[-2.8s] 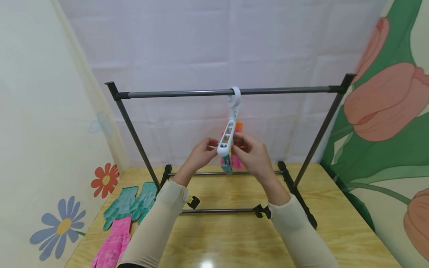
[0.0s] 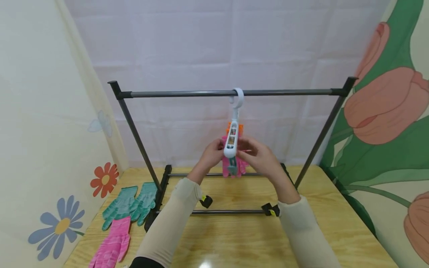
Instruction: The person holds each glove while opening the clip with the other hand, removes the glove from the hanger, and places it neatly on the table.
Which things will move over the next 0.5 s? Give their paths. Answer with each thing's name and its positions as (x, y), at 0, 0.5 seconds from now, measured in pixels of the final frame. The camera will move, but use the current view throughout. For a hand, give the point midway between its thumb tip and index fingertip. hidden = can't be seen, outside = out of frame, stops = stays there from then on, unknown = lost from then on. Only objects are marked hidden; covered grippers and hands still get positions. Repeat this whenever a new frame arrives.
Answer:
right hand: (240, 145) (248, 132)

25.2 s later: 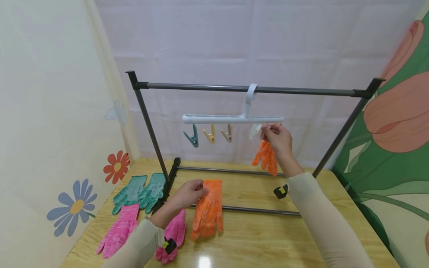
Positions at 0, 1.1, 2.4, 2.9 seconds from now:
orange glove: hidden (206, 220) (204, 234) (205, 237)

